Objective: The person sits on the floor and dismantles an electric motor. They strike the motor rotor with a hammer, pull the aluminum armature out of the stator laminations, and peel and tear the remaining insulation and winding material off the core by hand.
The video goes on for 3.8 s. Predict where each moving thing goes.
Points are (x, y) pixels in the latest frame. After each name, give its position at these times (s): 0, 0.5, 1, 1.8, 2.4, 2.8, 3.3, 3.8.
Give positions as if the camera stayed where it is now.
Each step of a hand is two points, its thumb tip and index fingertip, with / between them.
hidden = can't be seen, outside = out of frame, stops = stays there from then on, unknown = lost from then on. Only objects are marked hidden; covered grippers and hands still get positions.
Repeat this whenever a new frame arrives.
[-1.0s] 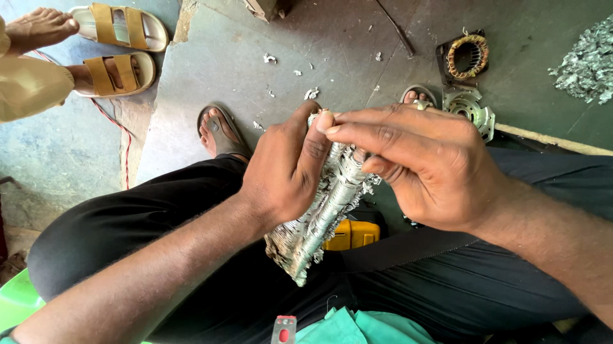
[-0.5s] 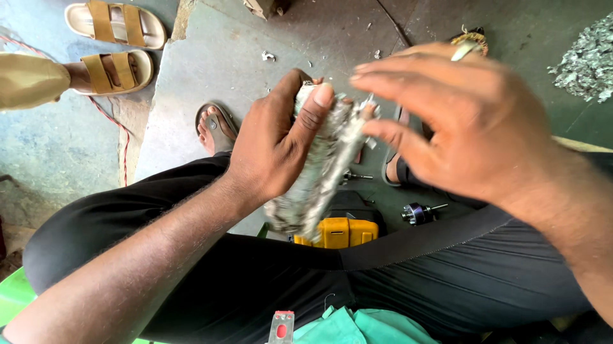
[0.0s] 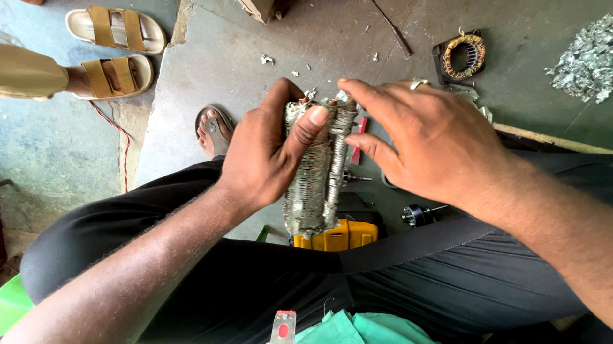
finned aluminum core with copper tubes: (317, 163) (311, 159) (313, 160) (307, 160) (305, 157) (323, 138) (323, 135) (319, 128)
left hand: (323, 114)/(303, 110) (318, 115)/(296, 107) (316, 118)/(297, 106) (300, 102)/(298, 115) (292, 110)/(302, 111) (339, 159)/(312, 104) (342, 159)/(317, 103) (322, 142)/(318, 86)
right hand: (353, 145)/(351, 80) (351, 152)/(344, 75) (352, 155)/(344, 78) (355, 132)/(352, 86) (361, 130)/(369, 110) (369, 129)/(376, 101) (366, 137)/(368, 95) (359, 139)/(366, 78)

